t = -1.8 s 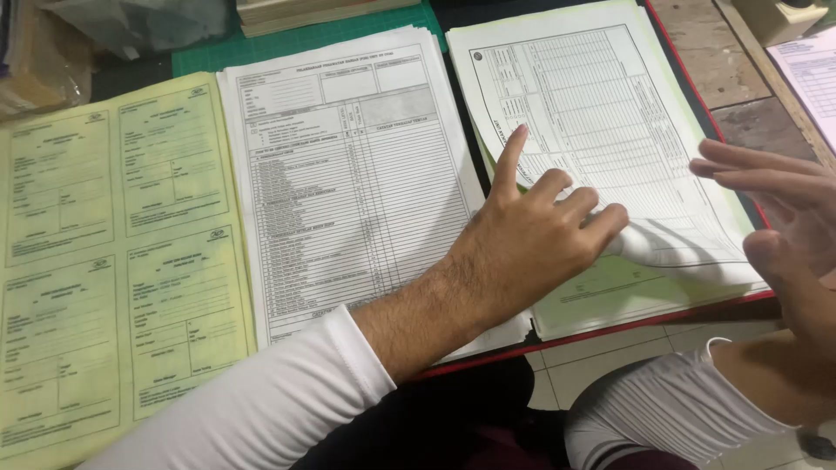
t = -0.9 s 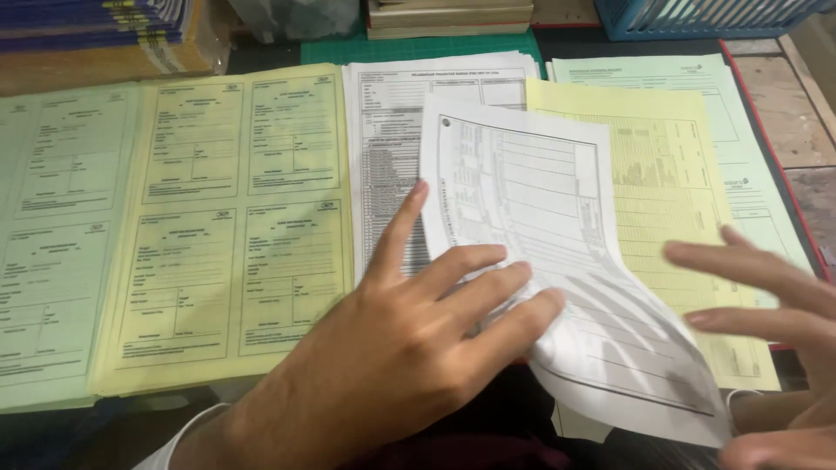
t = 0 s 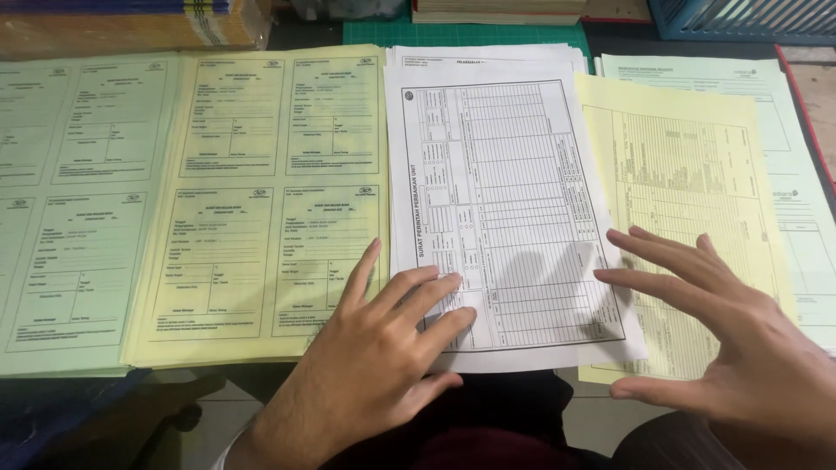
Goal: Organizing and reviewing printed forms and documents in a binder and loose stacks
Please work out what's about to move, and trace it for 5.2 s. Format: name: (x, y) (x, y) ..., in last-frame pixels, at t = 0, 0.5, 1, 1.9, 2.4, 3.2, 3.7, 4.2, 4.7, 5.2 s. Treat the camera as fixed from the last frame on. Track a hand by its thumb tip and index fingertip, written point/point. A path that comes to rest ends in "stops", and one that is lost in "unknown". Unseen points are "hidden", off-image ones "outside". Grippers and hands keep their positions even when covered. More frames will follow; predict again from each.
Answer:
white landscape form with large table: (503, 215) (524, 209) (528, 205) (528, 209) stops
pale yellow form with flower logo: (679, 222) (679, 222) (679, 222) (679, 222) (761, 240) (723, 229) (701, 223) (490, 228) (281, 236) (234, 230)
left hand: (458, 386)/(466, 317) (471, 378)/(481, 311) (474, 375)/(488, 308) (480, 373)/(493, 307) (485, 374)/(496, 309) (480, 377)/(490, 308) (490, 398)/(480, 309) (421, 325)/(418, 339) (164, 370)/(171, 359) (215, 420)/(172, 344)
right hand: (616, 398)/(599, 274) (573, 411)/(549, 301) (577, 375)/(555, 291) (636, 382)/(656, 243) (622, 425)/(663, 267) unknown

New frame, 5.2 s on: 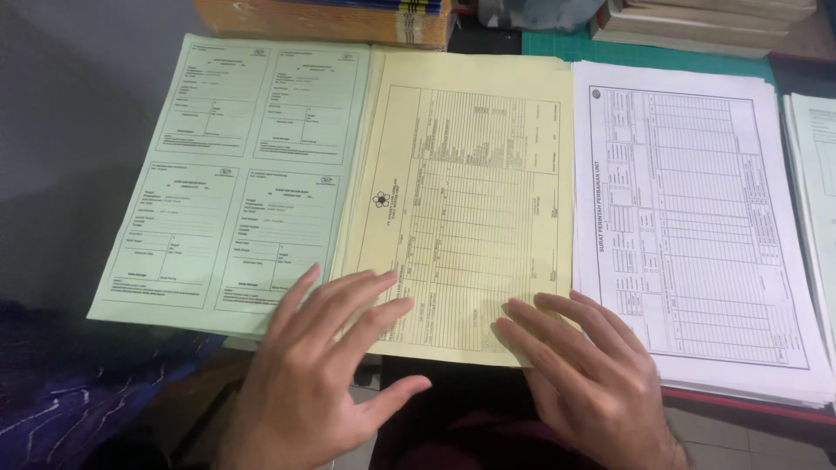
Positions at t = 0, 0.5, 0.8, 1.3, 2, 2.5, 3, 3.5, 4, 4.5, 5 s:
pale yellow form with flower logo: (464, 209) (456, 196) stops
green material request form: (816, 196) (816, 196) (816, 196) (816, 196) (816, 196) (816, 196) outside outside outside (501, 213) (217, 206)
left hand: (428, 381)/(406, 307) (447, 359)/(440, 288) (449, 355)/(438, 284) (459, 358)/(441, 283) (513, 338)/(495, 272) (522, 316)/(487, 283) (518, 323)/(491, 282) (512, 312)/(488, 283) (603, 342)/(622, 250) (378, 320)/(404, 319) (77, 348)/(76, 315)
right hand: (527, 339)/(501, 324) (535, 347)/(499, 314) (532, 347)/(508, 314) (507, 342)/(504, 322) (552, 362)/(551, 350) outside outside outside (744, 332)/(741, 331) (604, 332)/(564, 323) (315, 325)/(279, 303)

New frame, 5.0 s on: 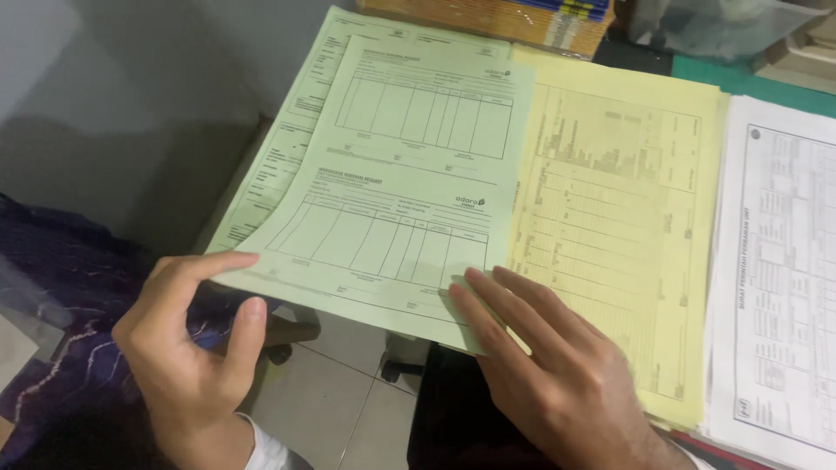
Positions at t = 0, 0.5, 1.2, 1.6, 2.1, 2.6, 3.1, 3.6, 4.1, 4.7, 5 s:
green material request form: (398, 183) (351, 161) (366, 157) (376, 149) stops
left hand: (255, 295)/(249, 262) (219, 257)/(209, 214) (179, 212)/(180, 150) (314, 82)/(306, 50) (302, 77)/(296, 44) (343, 238)/(339, 247) (377, 268)/(356, 255) (694, 389)/(653, 322) (747, 395)/(739, 338) (744, 390)/(740, 335) (743, 385)/(740, 333)
right hand: (472, 323)/(454, 294) (382, 300)/(347, 258) (349, 316)/(349, 270) (356, 316)/(350, 270) (358, 319)/(351, 269) (359, 319)/(357, 263) (392, 361)/(396, 374) outside outside outside outside

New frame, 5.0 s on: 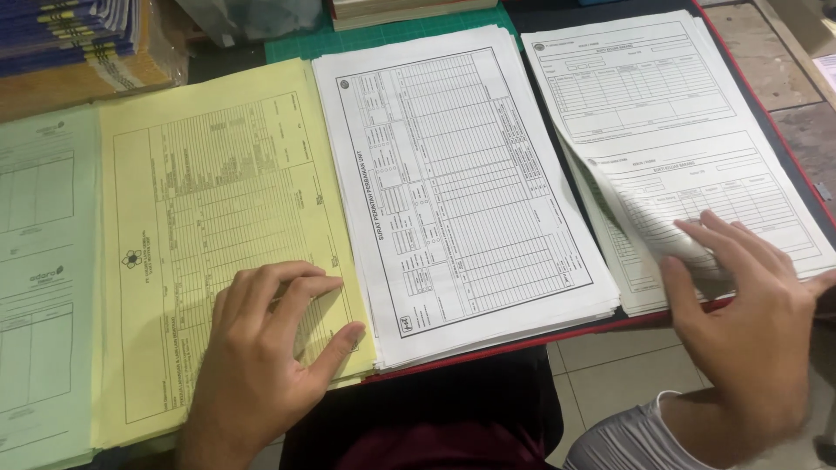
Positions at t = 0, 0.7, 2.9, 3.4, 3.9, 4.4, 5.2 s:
white form with two tables: (673, 150) (668, 160) (467, 169) (473, 182) (470, 184) (460, 183) (455, 182)
right hand: (674, 266)/(677, 234) (730, 281)/(700, 246) (455, 287)/(424, 293) (503, 318)/(532, 263) (516, 314)/(538, 251) (452, 283)/(458, 262) (410, 263)/(418, 202)

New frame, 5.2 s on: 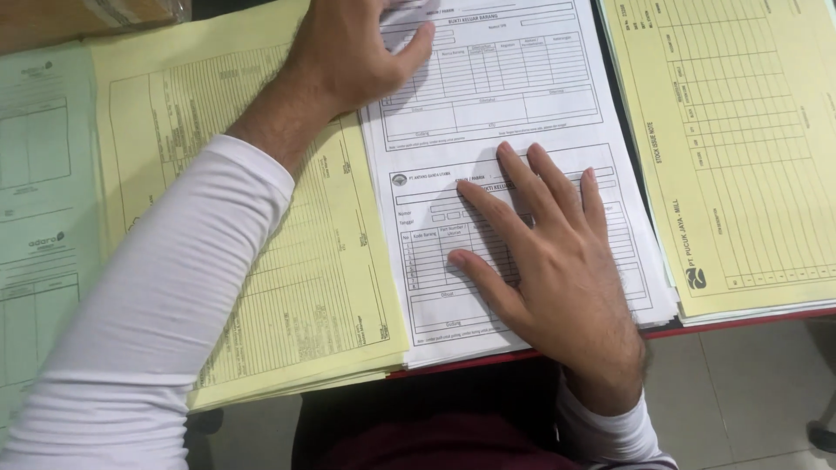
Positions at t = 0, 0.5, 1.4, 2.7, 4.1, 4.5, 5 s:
dark yellow stock issue note form: (731, 137) (731, 137) (731, 137) (786, 178) (187, 245) (230, 227) (202, 240)
left hand: (431, 33)/(432, 8) (475, 95)/(443, 42) (496, 85)/outside (740, 246)/(757, 241) (244, 455)/(174, 329) (172, 438)/(223, 364) (249, 270)/(266, 154)
right hand: (450, 260)/(462, 188) (428, 307)/(443, 181) (468, 337)/(489, 223) (490, 342)/(522, 235) (448, 331)/(470, 233) (441, 327)/(445, 276) (347, 418)/(334, 338)

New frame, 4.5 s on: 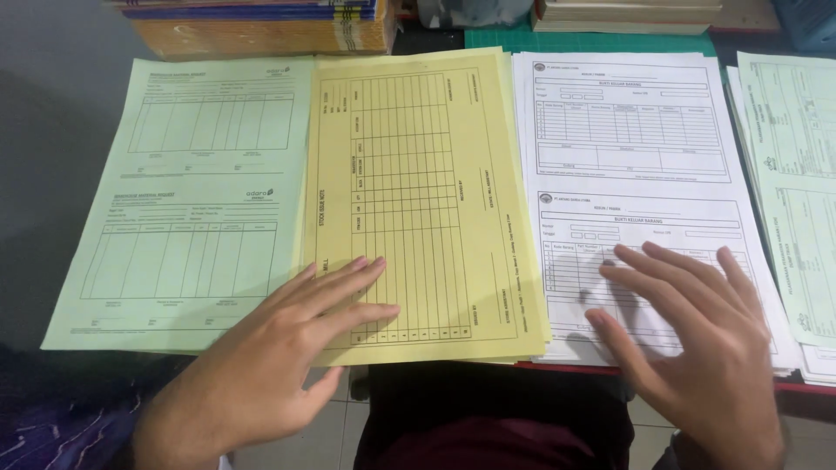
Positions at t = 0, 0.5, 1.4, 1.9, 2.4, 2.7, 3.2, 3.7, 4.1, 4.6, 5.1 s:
dark yellow stock issue note form: (421, 206) (416, 207) (408, 204) (401, 209) (391, 196) (392, 192) (396, 189) (405, 190) stops
left hand: (340, 367)/(402, 312) (454, 236)/(478, 153) (480, 95)/(513, 51) (499, 151)/(515, 56) (321, 392)/(387, 260) (269, 374)/(362, 279) (418, 372)/(418, 260) (512, 377)/(534, 313) (518, 377)/(524, 317) (523, 376)/(511, 323) (488, 332)/(513, 277)
right hand: (587, 324)/(602, 278) (491, 385)/(506, 307) (484, 351)/(483, 334) (476, 357)/(474, 330) (472, 353)/(467, 325) (477, 345)/(471, 323) (499, 348)/(488, 311) (578, 326)/(555, 299) (564, 324)/(538, 315) (534, 309)/(513, 297) (493, 350)/(504, 285)

